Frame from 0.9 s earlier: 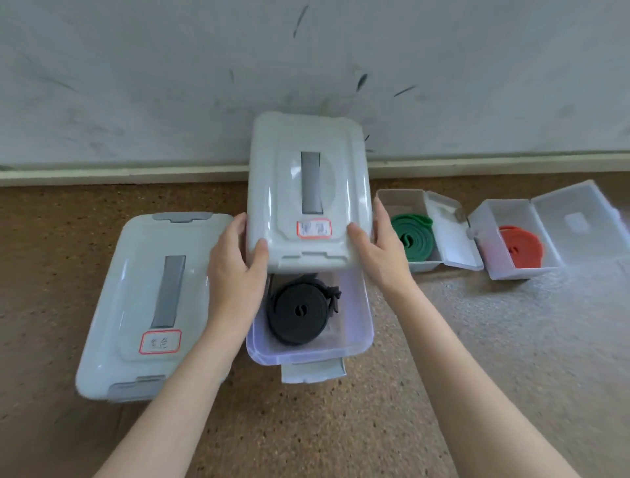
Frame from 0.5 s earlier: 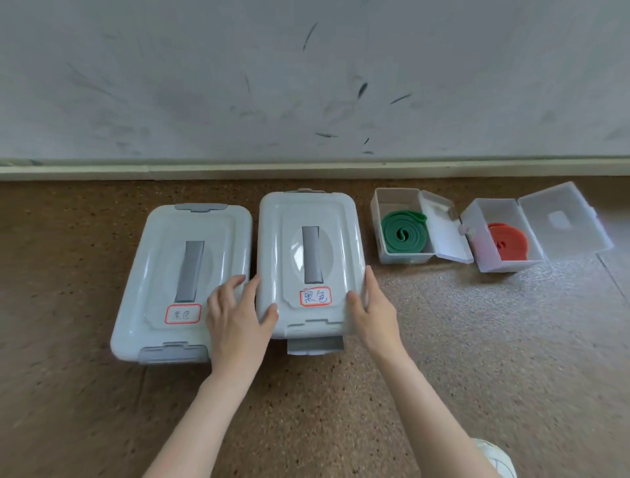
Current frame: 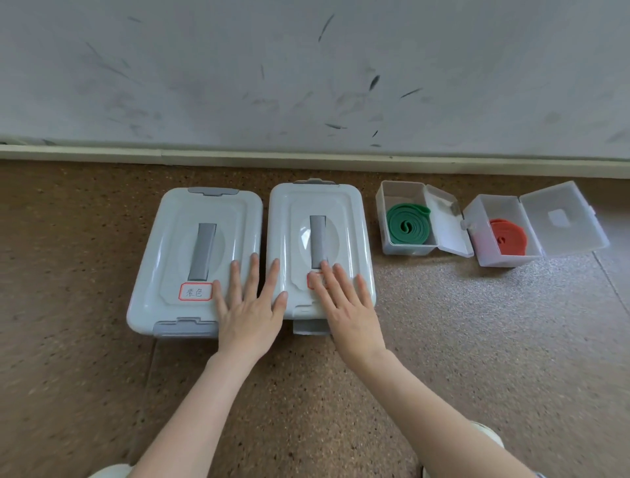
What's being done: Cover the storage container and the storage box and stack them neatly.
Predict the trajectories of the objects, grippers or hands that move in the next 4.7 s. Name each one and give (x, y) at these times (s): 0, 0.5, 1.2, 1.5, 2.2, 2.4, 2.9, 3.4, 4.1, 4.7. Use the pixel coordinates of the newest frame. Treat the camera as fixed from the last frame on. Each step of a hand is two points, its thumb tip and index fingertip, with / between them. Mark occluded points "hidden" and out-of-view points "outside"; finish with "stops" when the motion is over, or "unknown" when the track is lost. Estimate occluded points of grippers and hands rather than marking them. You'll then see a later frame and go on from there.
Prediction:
pale grey container lid with handle: (319, 248) (319, 248) (323, 253) (321, 249) (346, 133) (311, 107) (250, 129) stops
translucent container holding black band: (313, 325) (313, 325) (313, 325) (323, 314) (349, 204) (312, 189) (261, 200) stops
closed purple container with grey lid: (199, 260) (199, 260) (199, 260) (199, 258) (264, 188) (266, 207) (266, 222) stops
small clear box with green band: (408, 221) (408, 221) (408, 221) (408, 221) (408, 221) (408, 221) (408, 221) (419, 217) (382, 233) (373, 236)
left hand: (283, 290)/(267, 254) (286, 260)/(279, 225) (295, 253)/(288, 224) (255, 266)/(242, 227) (274, 211)/(258, 188) (235, 190)/(217, 182) (276, 234)/(265, 210) (392, 229)/(381, 207) (342, 230)/(347, 239) (351, 231)/(342, 230)
right hand: (333, 315)/(317, 267) (309, 266)/(315, 250) (296, 192)/(315, 180) (347, 253)/(375, 243) (390, 163)/(393, 159) (356, 140)/(357, 143) (366, 202)/(367, 207) (442, 248)/(444, 261) (369, 268)/(377, 238) (369, 255)/(394, 227)

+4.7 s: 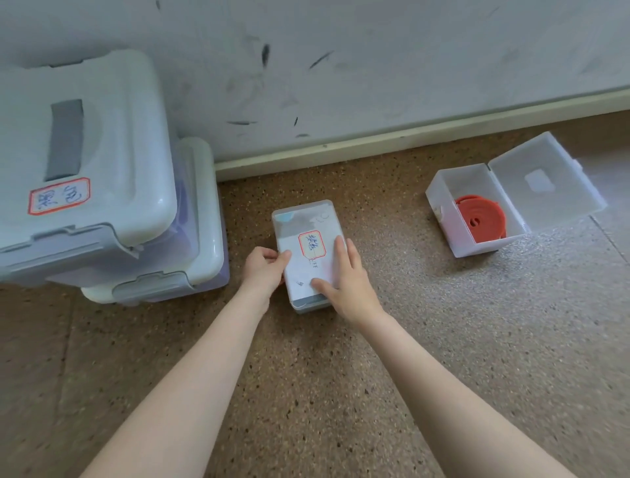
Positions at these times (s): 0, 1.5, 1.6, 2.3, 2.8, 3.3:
small clear box with green band: (311, 254) (302, 255) (302, 255) (302, 255) (306, 302) (159, 129)
small clear box with red band: (476, 211) (382, 273) (382, 274) (373, 243) (313, 232) outside
left hand: (286, 252)/(276, 252) (351, 270)/(351, 276) (354, 277)/(360, 277) (354, 286)/(348, 263) (299, 251)/(280, 240) unknown
right hand: (311, 279)/(338, 235) (372, 302)/(379, 267) (363, 312)/(370, 271) (390, 284)/(403, 262) (324, 255)/(324, 239) unknown

